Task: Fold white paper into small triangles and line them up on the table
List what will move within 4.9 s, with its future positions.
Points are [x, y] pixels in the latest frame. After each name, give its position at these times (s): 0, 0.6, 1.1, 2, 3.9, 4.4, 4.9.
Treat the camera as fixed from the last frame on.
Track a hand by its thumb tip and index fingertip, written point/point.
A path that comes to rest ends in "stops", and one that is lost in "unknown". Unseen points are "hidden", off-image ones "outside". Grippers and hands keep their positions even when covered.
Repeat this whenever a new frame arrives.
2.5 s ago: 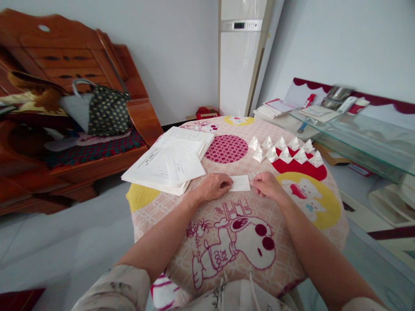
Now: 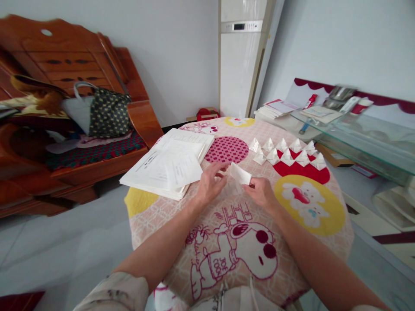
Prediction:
small folded white paper: [239, 175] [241, 181] [239, 179] [239, 184] [245, 188] stops
left hand: [225, 177]/[229, 165] [233, 183]/[243, 179] [233, 185]/[238, 185] [224, 192]/[233, 197] [237, 188]/[235, 188] stops
right hand: [244, 186]/[248, 193] [243, 186]/[245, 192] [237, 193]/[243, 192] [248, 188]/[243, 176] [249, 204]/[252, 211] [246, 205]/[244, 210] [245, 206]/[240, 208]

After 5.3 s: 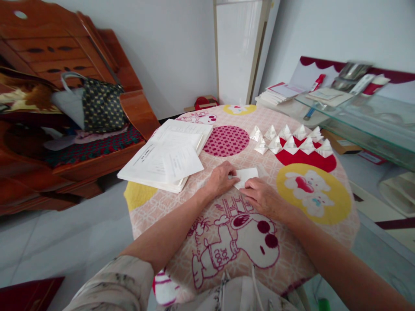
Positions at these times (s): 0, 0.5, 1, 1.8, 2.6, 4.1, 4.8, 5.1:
left hand: [236, 178]/[234, 178] [234, 176]/[233, 177] [234, 176]/[233, 177] [235, 178]/[237, 173] [222, 174]/[234, 170] [234, 187]/[241, 189] [237, 194]/[244, 195] [236, 194]/[243, 197]
right hand: [245, 196]/[244, 200] [245, 196]/[245, 201] [245, 196]/[243, 200] [240, 197]/[242, 199] [240, 197]/[241, 199] [249, 193]/[244, 194] [254, 181]/[251, 185] [245, 177]/[246, 182]

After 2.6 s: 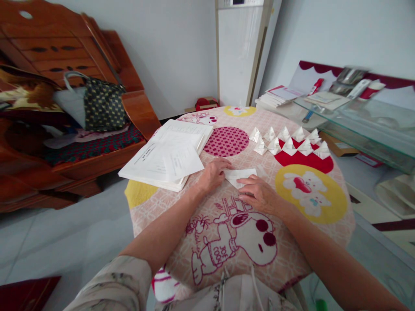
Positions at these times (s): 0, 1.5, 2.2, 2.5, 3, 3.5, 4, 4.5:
left hand: [222, 173]/[234, 170] [233, 187]/[240, 188] [236, 193]/[243, 195] stops
right hand: [239, 196]/[240, 198] [248, 192]/[243, 193] [253, 181]/[250, 185] [245, 177]/[246, 182] stops

